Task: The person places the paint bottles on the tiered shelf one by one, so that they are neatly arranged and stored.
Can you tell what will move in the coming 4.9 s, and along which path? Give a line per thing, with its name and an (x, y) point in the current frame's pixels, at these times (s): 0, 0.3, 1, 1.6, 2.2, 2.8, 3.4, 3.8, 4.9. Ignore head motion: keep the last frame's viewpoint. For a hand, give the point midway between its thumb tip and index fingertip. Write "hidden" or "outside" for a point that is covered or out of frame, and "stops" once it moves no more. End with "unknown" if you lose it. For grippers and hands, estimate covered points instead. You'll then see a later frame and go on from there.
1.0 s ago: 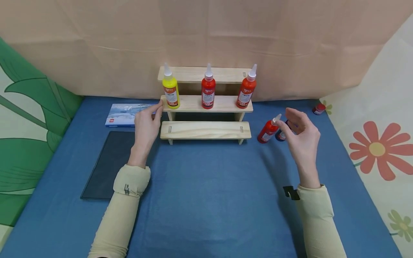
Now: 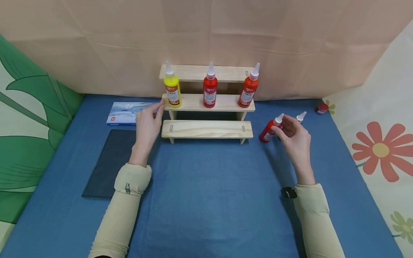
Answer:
red paint bottle: (270, 130) (270, 130) (271, 130) (271, 130) (270, 129) (265, 124) (256, 120) (249, 120) (247, 121)
right hand: (274, 120) (274, 121) (273, 122) (271, 123) (271, 121) (267, 115) (258, 112) (250, 111) (253, 110)

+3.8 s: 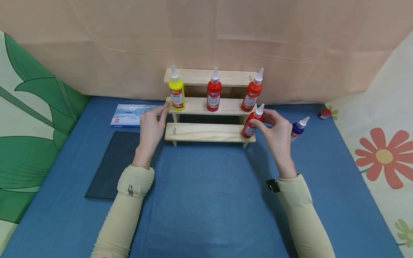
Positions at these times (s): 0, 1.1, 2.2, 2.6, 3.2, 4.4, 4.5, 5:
right hand: (253, 115) (256, 114) (288, 106) (301, 106) (308, 110) (295, 122) stops

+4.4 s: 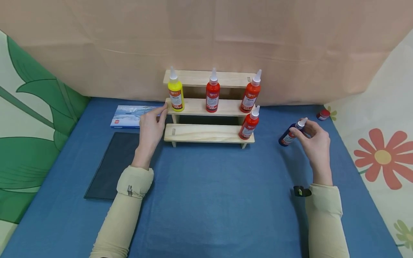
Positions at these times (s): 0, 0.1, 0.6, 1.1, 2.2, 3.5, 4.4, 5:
dark blue paint bottle: (290, 134) (290, 134) (290, 134) (291, 134) (291, 129) (273, 130) (253, 129) (239, 128)
right hand: (294, 123) (294, 124) (293, 126) (293, 126) (298, 120) (279, 119) (257, 120) (242, 120)

